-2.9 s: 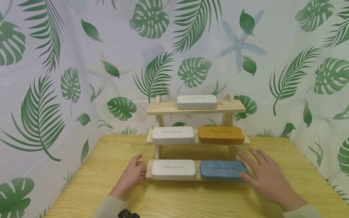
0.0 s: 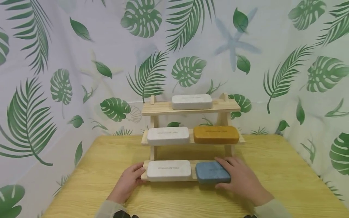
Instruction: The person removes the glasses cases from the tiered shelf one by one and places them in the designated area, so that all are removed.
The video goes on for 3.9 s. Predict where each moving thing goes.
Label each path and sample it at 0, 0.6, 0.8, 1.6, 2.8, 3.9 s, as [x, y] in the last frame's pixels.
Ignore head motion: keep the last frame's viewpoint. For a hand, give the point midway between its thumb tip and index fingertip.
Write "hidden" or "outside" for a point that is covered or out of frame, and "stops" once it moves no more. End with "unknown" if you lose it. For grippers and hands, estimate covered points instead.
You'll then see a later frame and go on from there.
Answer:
blue glasses case: [219, 171] [217, 174] [217, 176] [231, 176] [264, 150] [259, 148]
right hand: [217, 167] [215, 170] [215, 171] [227, 170] [259, 147] [255, 144]

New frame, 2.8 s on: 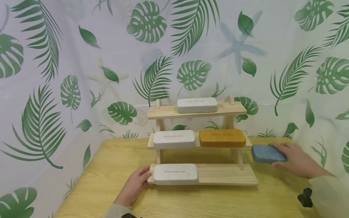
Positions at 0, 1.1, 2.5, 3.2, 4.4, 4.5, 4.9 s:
blue glasses case: [272, 154] [267, 151] [265, 153] [269, 154] stops
right hand: [266, 150] [262, 147] [260, 147] [263, 138] [225, 156] [220, 159] [201, 170]

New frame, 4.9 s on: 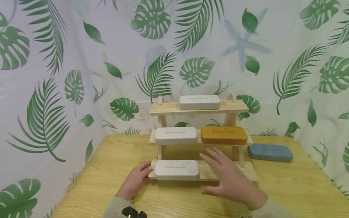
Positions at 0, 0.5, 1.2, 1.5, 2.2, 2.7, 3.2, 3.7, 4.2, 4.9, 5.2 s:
white glasses case: [177, 169] [177, 169] [177, 169] [177, 169] [176, 170] [176, 170] [176, 172] [179, 177] [186, 179] [200, 176] [204, 177]
right hand: [203, 166] [186, 166] [180, 164] [179, 164] [179, 167] [179, 168] [181, 168] [183, 172] [189, 174] [201, 172] [205, 173]

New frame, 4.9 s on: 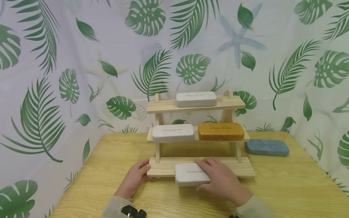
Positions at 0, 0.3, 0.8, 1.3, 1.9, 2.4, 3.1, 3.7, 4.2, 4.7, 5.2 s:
white glasses case: [197, 173] [202, 174] [220, 169] [243, 164] [267, 156] [268, 156] [267, 157] [265, 157] [261, 152] [257, 150] [243, 151]
right hand: [199, 169] [203, 170] [218, 164] [241, 160] [264, 154] [267, 154] [266, 155] [264, 153] [261, 148] [259, 147] [258, 145]

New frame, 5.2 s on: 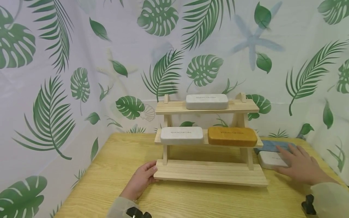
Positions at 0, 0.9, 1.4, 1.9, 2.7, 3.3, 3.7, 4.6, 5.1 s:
orange glasses case: [232, 136] [232, 136] [232, 136] [232, 136] [231, 135] [232, 135] [232, 136] [236, 140] [252, 146]
right hand: [271, 152] [267, 133] [237, 131] [230, 133] [229, 133] [229, 134] [231, 135] [236, 138] [250, 144]

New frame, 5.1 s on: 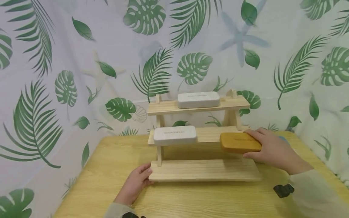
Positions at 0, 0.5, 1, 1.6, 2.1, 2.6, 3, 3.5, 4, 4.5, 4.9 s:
orange glasses case: [244, 142] [263, 143] [278, 150] [283, 166] [281, 166] [275, 162] [276, 161] [275, 159] [285, 161] stops
right hand: [242, 140] [260, 141] [274, 148] [277, 161] [276, 162] [272, 158] [271, 157] [272, 156] [273, 146] [260, 141] [231, 138]

